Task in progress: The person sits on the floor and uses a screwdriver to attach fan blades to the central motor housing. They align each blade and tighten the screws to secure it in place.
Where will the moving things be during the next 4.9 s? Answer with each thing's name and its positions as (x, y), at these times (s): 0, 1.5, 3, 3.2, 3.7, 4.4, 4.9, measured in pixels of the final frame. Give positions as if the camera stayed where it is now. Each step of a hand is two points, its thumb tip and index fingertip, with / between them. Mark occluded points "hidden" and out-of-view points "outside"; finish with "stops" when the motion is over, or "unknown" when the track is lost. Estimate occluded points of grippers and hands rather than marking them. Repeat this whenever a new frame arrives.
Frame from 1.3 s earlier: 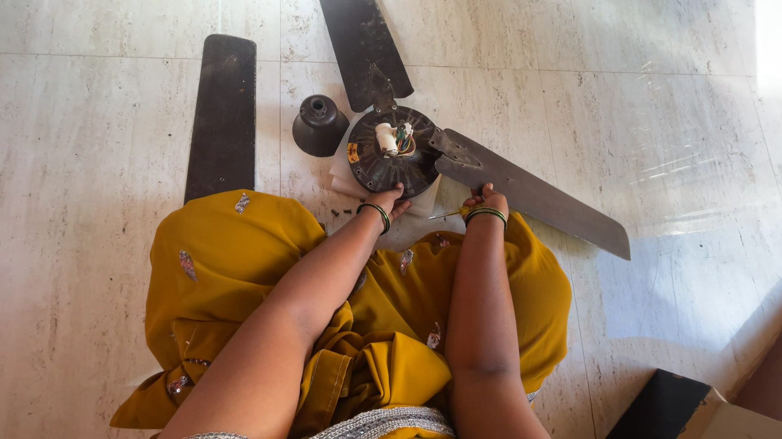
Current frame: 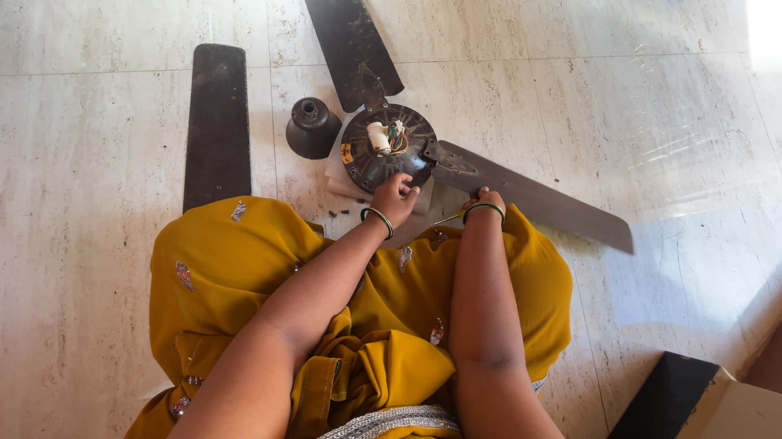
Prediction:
yellow-handled screwdriver: (462, 215) (472, 186) (449, 149) (446, 147) (446, 148) (449, 149) hidden
left hand: (416, 189)/(408, 181) (435, 190)/(436, 195) (441, 191)/(441, 199) (441, 189)/(439, 199) (440, 192)/(442, 199) (440, 193)/(440, 200) (434, 192)/(437, 193)
right hand: (485, 189)/(480, 190) (453, 156)/(452, 152) (437, 152)/(439, 149) stops

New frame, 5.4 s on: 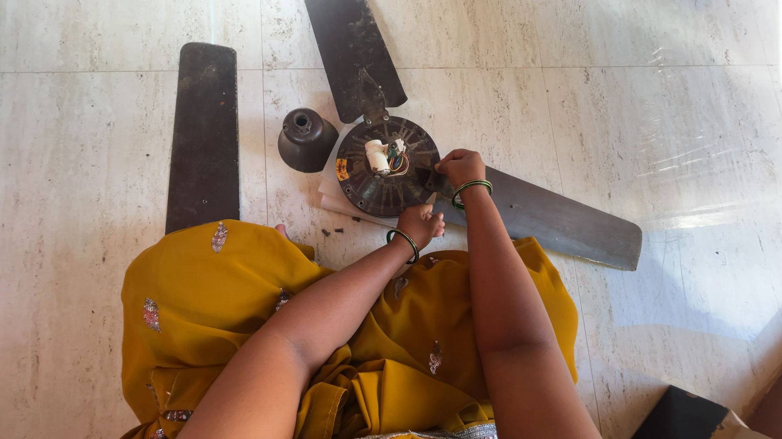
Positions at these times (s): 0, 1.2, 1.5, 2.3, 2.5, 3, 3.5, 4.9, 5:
dark brown fan blade: (540, 215) (539, 205) (538, 201) (543, 202) stops
yellow-handled screwdriver: hidden (455, 163) (451, 162) hidden hidden hidden hidden (483, 155) (487, 150)
left hand: (440, 214)/(434, 205) (453, 224)/(439, 211) (452, 224)/(437, 211) (449, 225)/(434, 202) (436, 197)/(435, 192) (440, 169)/(438, 170) stops
right hand: (439, 168)/(442, 167) (440, 168)/(440, 162) (438, 168)/(438, 162) (444, 165)/(440, 163) (444, 166)/(441, 163) (440, 168)/(442, 164) (442, 168)/(446, 166) (491, 148)/(506, 123) (491, 140)/(505, 117)

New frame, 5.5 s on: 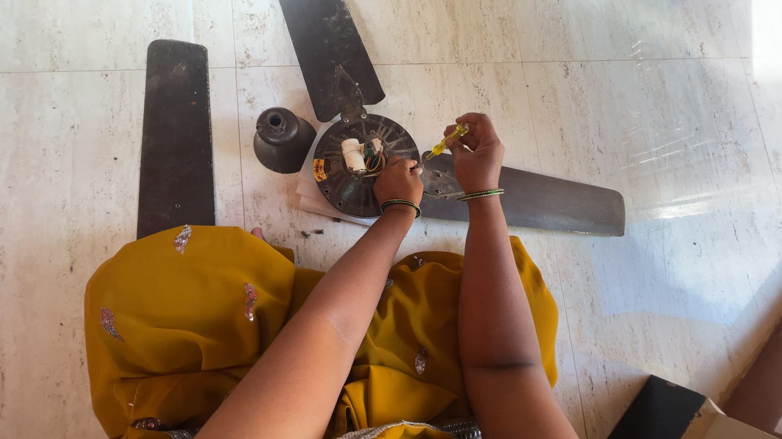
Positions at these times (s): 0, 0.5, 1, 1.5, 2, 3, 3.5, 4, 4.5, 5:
right hand: (449, 140)/(458, 122) (441, 144)/(436, 126) (441, 143)/(436, 126) (437, 146)/(431, 127) (431, 143)/(427, 124) (433, 140)/(438, 120) (433, 140)/(439, 120) (425, 140)/(441, 120) (425, 136)/(447, 122) (421, 137)/(444, 128)

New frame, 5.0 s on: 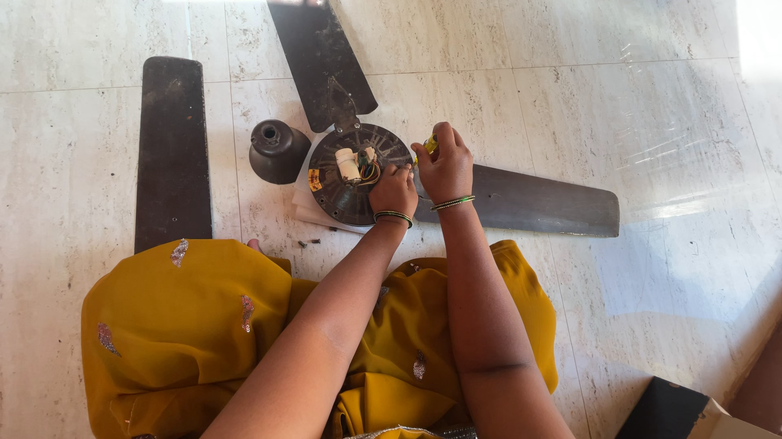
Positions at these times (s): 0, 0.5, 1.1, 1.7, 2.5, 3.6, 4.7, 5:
yellow-handled screwdriver: (425, 150) (422, 152) (416, 155) (421, 164) (425, 161) (428, 162) (435, 184) (438, 190)
left hand: (410, 175)/(410, 168) (411, 175)/(411, 167) (411, 178)/(410, 165) (410, 172)/(410, 172) (434, 213)/(430, 232) (413, 199)/(407, 197) (409, 171)/(409, 171) (410, 172)/(406, 167)
right hand: (413, 146)/(434, 135) (415, 154)/(423, 139) (422, 152)/(424, 136) (412, 166)/(415, 163) (409, 165)/(414, 164) (411, 169)/(420, 167) (412, 167)/(416, 169) (421, 165)/(419, 155)

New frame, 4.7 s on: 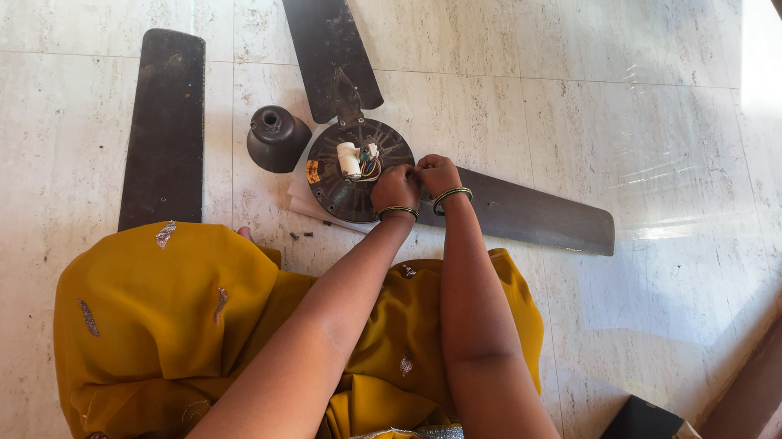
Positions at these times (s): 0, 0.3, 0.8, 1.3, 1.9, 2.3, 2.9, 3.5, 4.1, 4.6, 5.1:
yellow-handled screwdriver: (437, 189) (439, 195) (447, 152) (437, 153) (436, 157) (436, 157) (432, 158) stops
right hand: (415, 169)/(419, 171) (425, 168)/(424, 158) (456, 146)/(459, 132) (445, 149)/(442, 138) (447, 152)/(443, 139) (448, 152)/(443, 139) (443, 160)/(435, 147) (438, 157)/(437, 145) (431, 155)/(436, 143) (430, 152)/(443, 144) (436, 154)/(432, 141)

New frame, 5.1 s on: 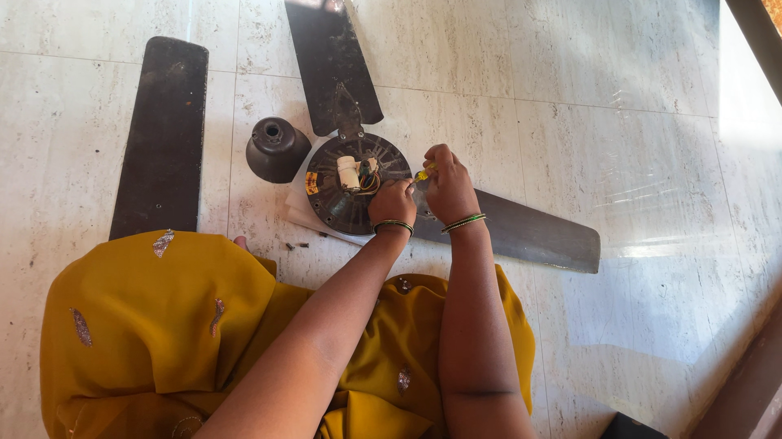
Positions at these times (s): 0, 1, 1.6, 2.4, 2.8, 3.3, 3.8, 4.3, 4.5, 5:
right hand: (433, 171)/(430, 157) (426, 165)/(433, 156) (424, 158)/(437, 149) (422, 165)/(436, 156) (421, 164)/(437, 158) (425, 159)/(440, 154) (423, 159)/(435, 156) (420, 159)/(436, 158) (424, 161)/(432, 150) (421, 166)/(430, 159)

